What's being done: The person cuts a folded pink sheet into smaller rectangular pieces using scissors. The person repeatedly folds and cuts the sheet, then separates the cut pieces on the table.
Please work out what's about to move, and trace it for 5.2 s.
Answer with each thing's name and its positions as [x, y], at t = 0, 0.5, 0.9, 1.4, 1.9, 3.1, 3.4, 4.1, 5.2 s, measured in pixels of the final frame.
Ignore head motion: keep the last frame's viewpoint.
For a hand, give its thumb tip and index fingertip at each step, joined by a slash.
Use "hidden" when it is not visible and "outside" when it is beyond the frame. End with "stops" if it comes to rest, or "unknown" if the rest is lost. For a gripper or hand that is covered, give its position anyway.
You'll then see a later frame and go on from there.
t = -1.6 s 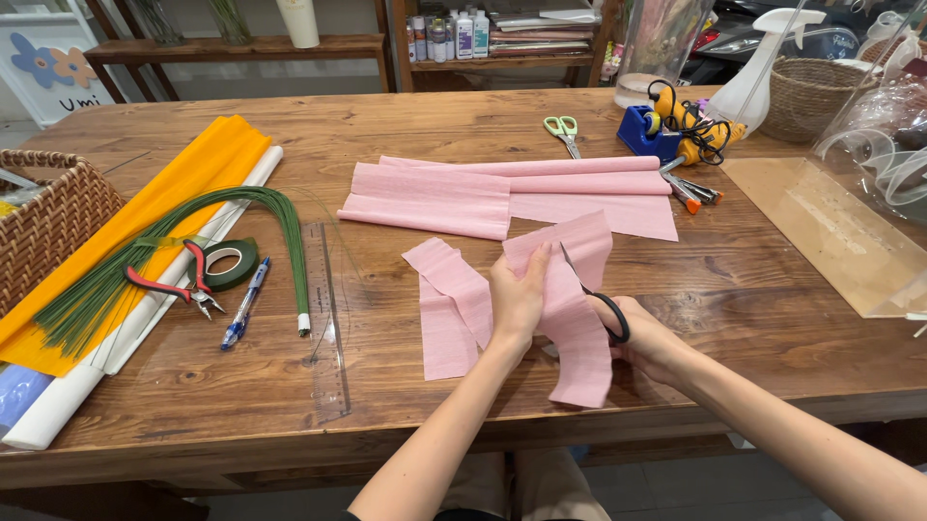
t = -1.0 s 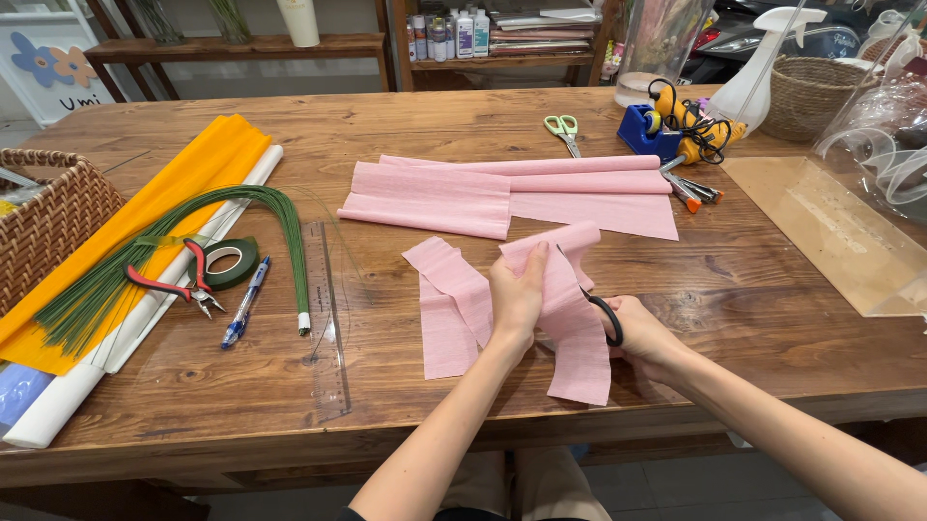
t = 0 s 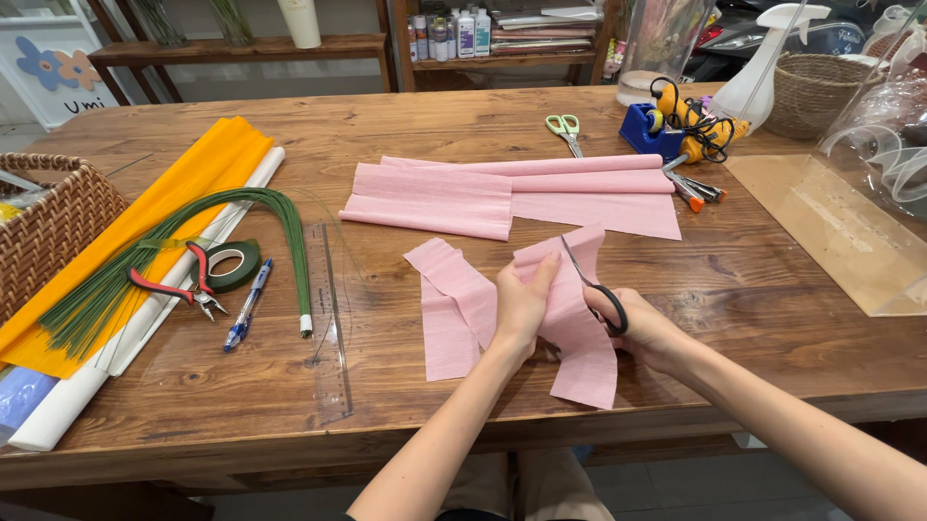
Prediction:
black-handled scissors: [592, 289] [591, 290] [593, 288] [587, 287] [598, 244] [589, 222] [575, 242] [575, 250] [593, 235]
folded pink crepe paper piece: [571, 272] [574, 272] [573, 272] [556, 266] [541, 260] [539, 263] [535, 256] [528, 253] [541, 253]
long pink crepe paper strip: hidden hidden hidden [561, 327] [465, 299] [444, 270] stops
left hand: [561, 247]/[559, 247] [555, 247]/[557, 249] [557, 251]/[560, 250] [549, 256]/[550, 257] [453, 224]/[444, 227] [531, 252]/[536, 255] [528, 233]/[532, 235] [527, 221]/[535, 229] [535, 232]/[531, 234]
right hand: [566, 289]/[587, 318] [569, 299]/[589, 322] [569, 290]/[583, 319] [563, 295]/[583, 321] [566, 254]/[585, 256] [553, 235]/[561, 230] [537, 259]/[547, 246] [538, 269]/[553, 248] [562, 248]/[573, 239]

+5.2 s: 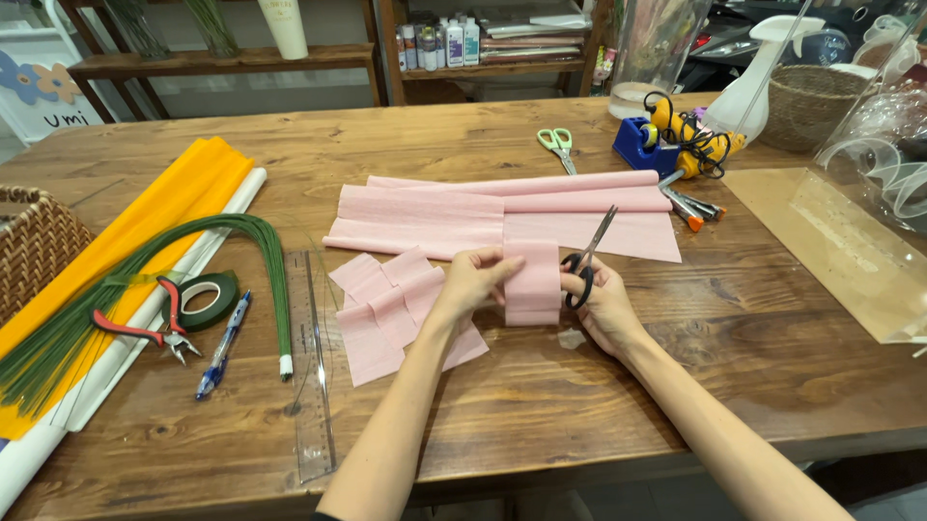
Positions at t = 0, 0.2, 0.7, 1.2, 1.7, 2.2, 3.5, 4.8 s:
folded pink crepe paper piece: [532, 281] [530, 272] [527, 268] [530, 258] [530, 270] [528, 281] [526, 278] [518, 300]
left hand: [525, 261]/[521, 262] [516, 263]/[513, 259] [516, 255]/[517, 250] [515, 250]/[516, 246] [519, 266]/[504, 256] [537, 288]/[527, 284] [541, 288]/[529, 281] [516, 313]/[514, 295]

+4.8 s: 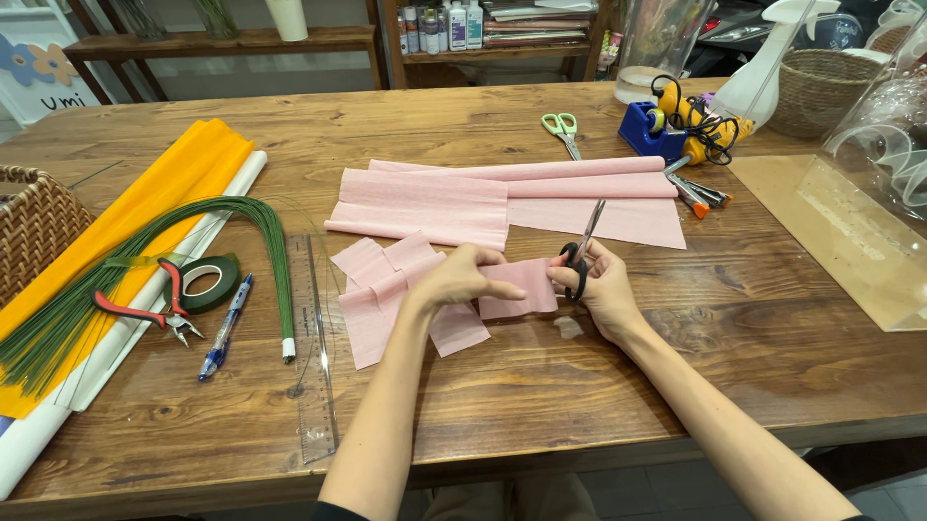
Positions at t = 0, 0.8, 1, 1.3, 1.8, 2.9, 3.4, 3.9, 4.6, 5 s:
black-handled scissors: [579, 255] [582, 253] [577, 255] [581, 255] [586, 250] [613, 240] [607, 241] [597, 247] stops
folded pink crepe paper piece: [520, 287] [520, 297] [512, 282] [515, 284] [538, 269] [558, 260] [554, 258] [548, 263] stops
left hand: [518, 299]/[515, 281] [535, 292]/[532, 287] [527, 274]/[526, 268] [530, 272]/[530, 266] [552, 248]/[550, 241] [532, 296]/[554, 278] [538, 282]/[537, 272] [542, 256]/[535, 255] [538, 241]/[529, 245] [537, 241]/[527, 246]
right hand: [544, 269]/[562, 257] [546, 267]/[561, 258] [539, 268]/[552, 257] [542, 272]/[560, 258] [549, 262]/[561, 258] [580, 242]/[598, 243] [572, 245]/[591, 244] [562, 255]/[579, 252] stops

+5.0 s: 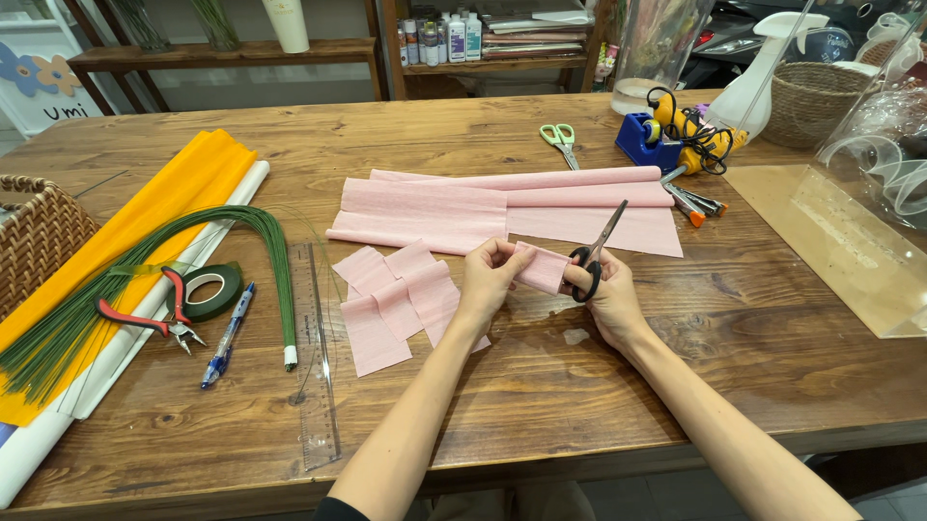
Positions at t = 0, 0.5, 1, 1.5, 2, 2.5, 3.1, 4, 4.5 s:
left hand: [536, 249]/[526, 254] [545, 263]/[535, 265] [541, 263]/[533, 264] [545, 263]/[536, 261] [544, 262]/[535, 262] [546, 262]/[531, 262] [546, 263]/[528, 260] [543, 268]/[538, 259] [543, 272]/[540, 261]
right hand: [559, 265]/[572, 260] [574, 254]/[589, 253] [571, 252]/[587, 252] [573, 253]/[588, 253] [572, 253]/[587, 253] [575, 255]/[590, 254] [574, 255]/[589, 254] [570, 255]/[584, 253] [560, 265]/[571, 263]

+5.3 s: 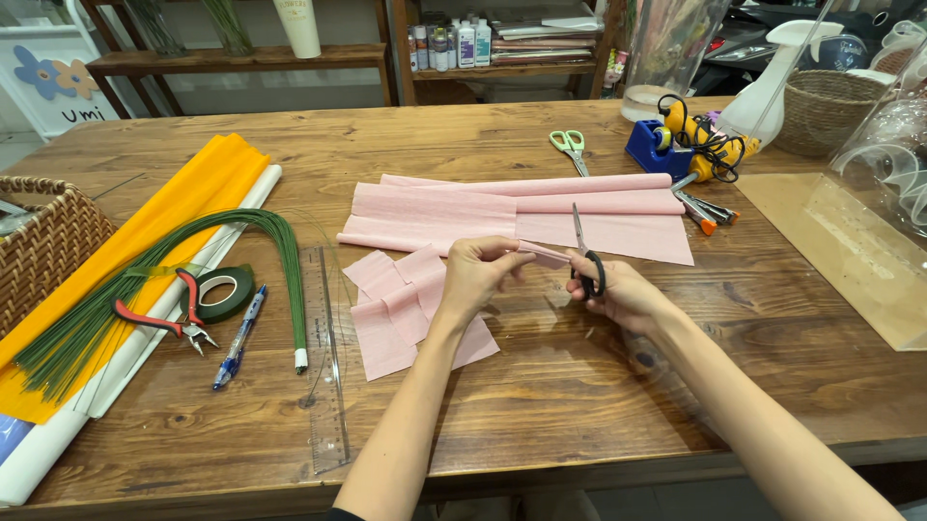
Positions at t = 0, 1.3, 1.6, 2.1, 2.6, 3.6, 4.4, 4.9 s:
black-handled scissors: [585, 258] [613, 242] [612, 247] [605, 257] [600, 259] [587, 259] [597, 259] [596, 257]
folded pink crepe paper piece: [545, 256] [558, 250] [558, 250] [554, 260] [555, 285] [541, 269] [549, 280] [550, 281]
left hand: [532, 257]/[532, 248] [544, 264]/[539, 243] [531, 236]/[530, 235] [541, 259]/[543, 258] [547, 287]/[551, 286] [544, 263]/[539, 260] [567, 283]/[564, 278] [564, 282]/[560, 279]
right hand: [566, 254]/[570, 274] [570, 253]/[590, 248] [569, 253]/[591, 249] [567, 261]/[589, 258] [564, 278]/[583, 267] [551, 271]/[574, 269] [557, 271]/[581, 269] [563, 268]/[587, 267]

